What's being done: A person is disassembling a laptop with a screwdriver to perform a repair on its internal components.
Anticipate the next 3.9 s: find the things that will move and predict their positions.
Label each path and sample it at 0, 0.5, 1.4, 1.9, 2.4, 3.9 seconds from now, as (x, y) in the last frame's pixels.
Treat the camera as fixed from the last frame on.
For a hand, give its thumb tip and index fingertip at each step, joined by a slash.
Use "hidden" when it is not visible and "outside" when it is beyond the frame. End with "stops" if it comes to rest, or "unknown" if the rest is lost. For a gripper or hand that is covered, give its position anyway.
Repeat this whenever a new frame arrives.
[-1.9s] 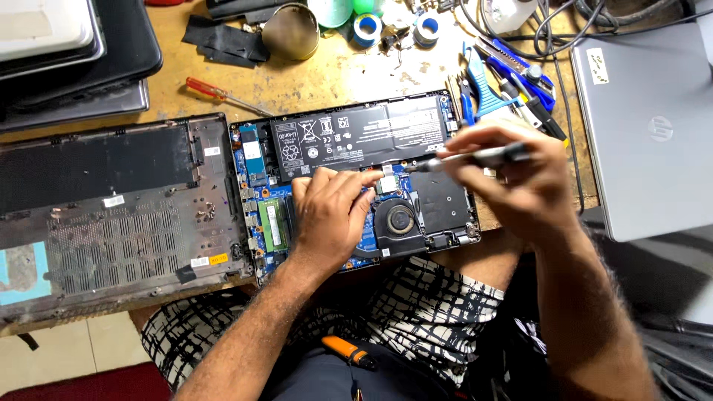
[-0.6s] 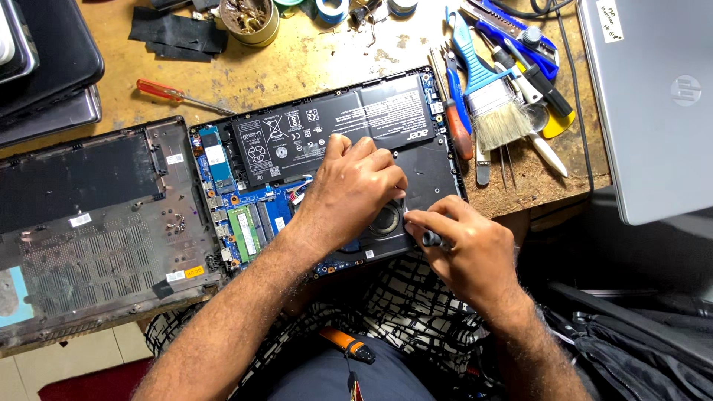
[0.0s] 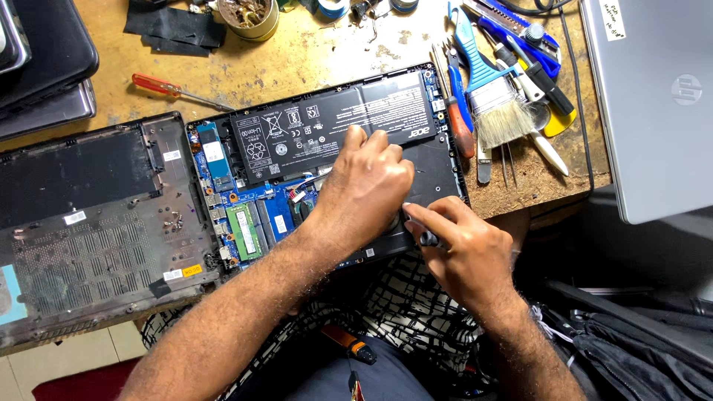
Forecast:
silver and black precision screwdriver: (423, 234) (420, 197) (416, 169) (407, 170) (407, 168) (403, 163)
left hand: (402, 177)/(397, 180) (383, 178)/(392, 157) (378, 184)/(373, 182) (367, 186)/(367, 164) (370, 181)/(365, 165) (373, 184)/(361, 168)
right hand: (419, 229)/(409, 214) (416, 201)/(405, 181) (390, 181)/(390, 176) stops

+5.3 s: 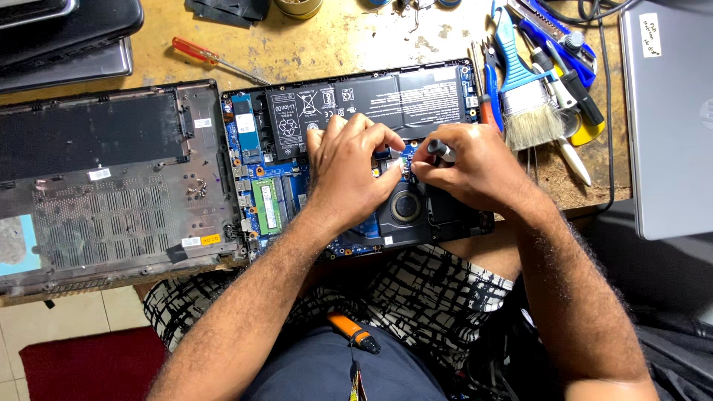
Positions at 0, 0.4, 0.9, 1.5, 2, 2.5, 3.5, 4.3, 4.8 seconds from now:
silver and black precision screwdriver: (438, 149) (434, 150) (430, 146) (435, 146) (434, 148) (430, 147) (531, 196) (473, 168) (442, 194)
left hand: (398, 168)/(400, 153) (400, 171)/(402, 148) (399, 169)/(399, 150) (392, 172)/(394, 151) (397, 170)/(395, 150) (399, 172)/(399, 150) (396, 253)/(392, 209) (101, 174)/(84, 159) (180, 206)/(187, 219)
right hand: (412, 166)/(419, 166) (416, 165)/(418, 165) (413, 169)/(419, 167) (416, 169)/(417, 167) (412, 167)/(415, 166) (417, 165)/(417, 165) (566, 166)/(532, 178) (483, 171)/(505, 158) (452, 197)/(485, 173)

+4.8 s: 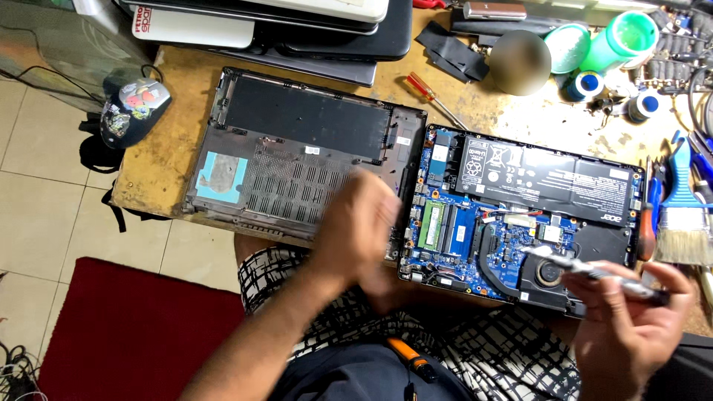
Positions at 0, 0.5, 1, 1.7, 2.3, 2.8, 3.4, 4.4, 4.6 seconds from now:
silver and black precision screwdriver: (596, 274) (556, 290) (567, 300) (679, 304) (666, 320) (638, 312) (632, 313) (622, 306) (628, 308)
left hand: (387, 200)/(386, 212) (472, 273)/(475, 266) (479, 279)/(480, 275) (519, 330)/(528, 299) (532, 333)/(557, 292) (532, 332)/(556, 292) (534, 332)/(551, 292) (507, 293)/(536, 287) (512, 294)/(536, 286)
right hand: (609, 280)/(652, 271) (561, 295)/(607, 289) (567, 297)/(612, 301) (660, 304)/outside (647, 317)/(682, 311) (609, 318)/(640, 313) (617, 327)/(634, 282) (617, 299)/(627, 292) (614, 298)/(631, 294)

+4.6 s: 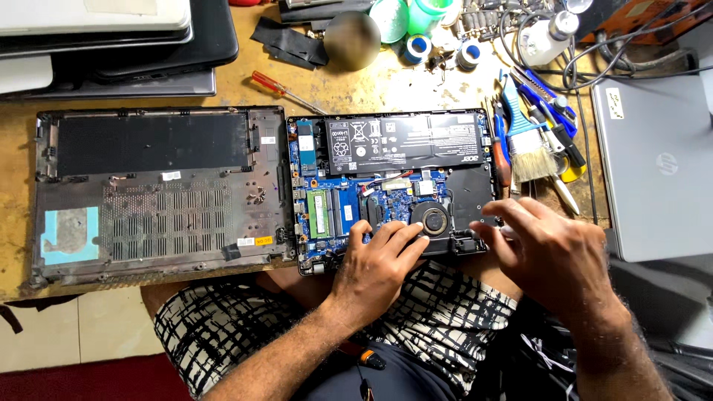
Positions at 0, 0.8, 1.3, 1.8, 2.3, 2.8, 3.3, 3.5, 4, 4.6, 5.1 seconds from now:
silver and black precision screwdriver: (488, 231) (487, 234) (500, 210) (484, 215) (460, 185) (389, 181) (484, 171) (487, 181) (485, 178) (485, 184) (483, 184)
left hand: (406, 252)/(423, 237) (401, 257)/(424, 238) (426, 254)/(433, 240) (371, 274)/(371, 263) (359, 223)/(358, 213) (279, 226)/(280, 222) (201, 228)/(202, 220) (197, 226)/(197, 217) (189, 220)/(193, 216) (151, 146)/(155, 151) (249, 204)/(258, 212)
right hand: (476, 226)/(487, 218) (496, 239)/(494, 237) (515, 216)/(519, 207) (495, 223)/(498, 219) (442, 190)/(444, 178) (382, 189)/(378, 166) (483, 170)/(507, 155) (492, 178)/(510, 160) (498, 168)/(505, 162) (494, 174)/(503, 164) (497, 174)/(505, 159)

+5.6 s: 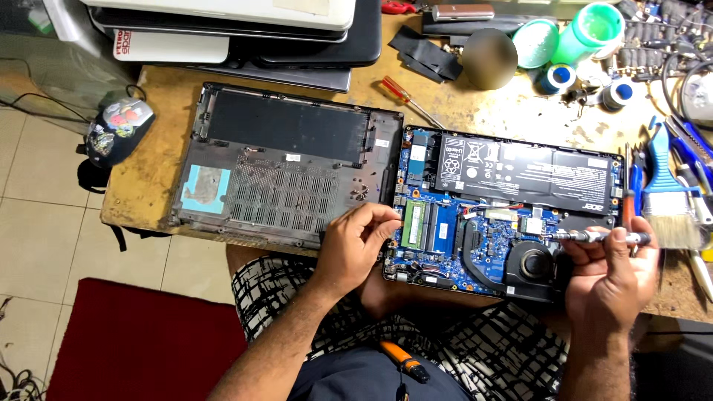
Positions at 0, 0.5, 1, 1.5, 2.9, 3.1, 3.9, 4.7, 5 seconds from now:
silver and black precision screwdriver: (596, 236) (596, 262) (553, 305) (569, 329) (617, 263) (617, 261) (613, 262) stops
left hand: (398, 225)/(396, 219) (416, 252)/(417, 246) (454, 276)/(457, 279) (467, 292)/(468, 296) (419, 278)/(417, 282) (421, 275)/(422, 275) (372, 223)/(385, 211) (371, 251)/(391, 211) (381, 244)/(403, 216)
right hand: (620, 230)/(635, 222) (607, 264)/(659, 254) (551, 310)/(607, 313) (559, 339)/(630, 353) (639, 266)/(676, 261) (637, 264)/(676, 260) (631, 260)/(666, 261) stops

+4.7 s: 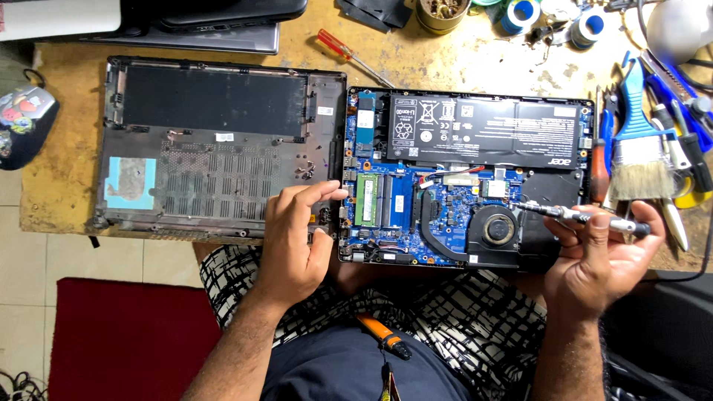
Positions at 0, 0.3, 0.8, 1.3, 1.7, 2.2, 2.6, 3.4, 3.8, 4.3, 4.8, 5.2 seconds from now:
silver and black precision screwdriver: (582, 217) (580, 217) (580, 218) (581, 217) (580, 217) (576, 216) (600, 218) (590, 222) (586, 222) (584, 224) stops
left hand: (320, 233)/(335, 187) (330, 224)/(349, 192) (363, 243)/(367, 229) (376, 264)/(375, 253) (376, 266)/(376, 255) (393, 267)/(393, 249) (404, 266)/(405, 242) (455, 222)/(462, 215) (425, 231)/(427, 225) (429, 233)/(431, 229) (498, 216)/(489, 154) (505, 221)/(502, 150)
right hand: (599, 215)/(638, 211) (598, 216)/(638, 211) (597, 216)/(638, 211) (600, 215)/(637, 211) (598, 214)/(636, 210) (601, 216)/(636, 211) (627, 224)/(653, 223) (617, 225)/(658, 223) (608, 224)/(648, 221) (604, 224)/(647, 219) (603, 227)/(639, 220) (603, 226)/(637, 218)

